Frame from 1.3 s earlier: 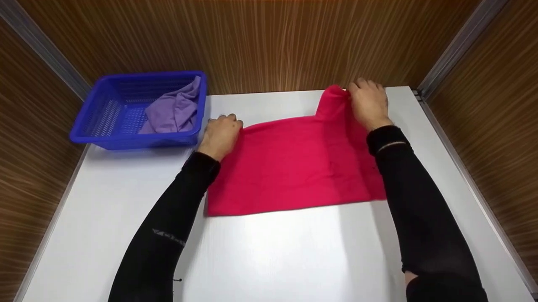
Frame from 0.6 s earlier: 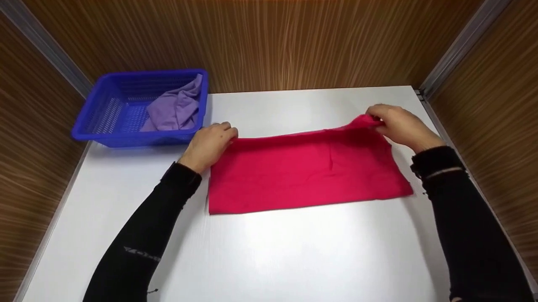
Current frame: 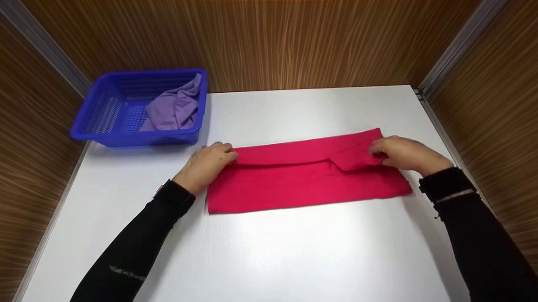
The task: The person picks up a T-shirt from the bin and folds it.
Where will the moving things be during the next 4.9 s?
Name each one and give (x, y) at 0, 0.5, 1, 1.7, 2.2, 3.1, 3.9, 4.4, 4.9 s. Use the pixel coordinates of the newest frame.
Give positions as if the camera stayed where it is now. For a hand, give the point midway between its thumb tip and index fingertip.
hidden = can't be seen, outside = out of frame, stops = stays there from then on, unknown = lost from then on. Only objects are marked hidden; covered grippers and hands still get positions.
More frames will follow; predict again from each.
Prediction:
red T-shirt: (304, 172) (305, 174) (303, 174) (307, 174) (304, 177) (304, 174) (288, 169) (281, 163) (282, 163)

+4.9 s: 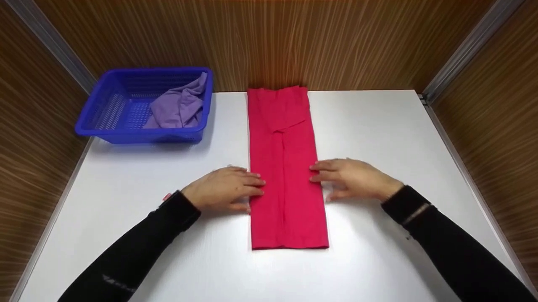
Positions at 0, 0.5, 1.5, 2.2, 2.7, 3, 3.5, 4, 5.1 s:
red T-shirt: (286, 164) (284, 165) (285, 154) (284, 145) (282, 144) (282, 144) (282, 145) (282, 144) (288, 152)
left hand: (262, 200) (259, 224) (261, 154) (254, 133) (283, 157) (282, 163) (279, 179) (273, 174) (267, 127)
right hand: (322, 188) (327, 224) (323, 149) (320, 133) (290, 154) (291, 161) (298, 176) (306, 173) (321, 131)

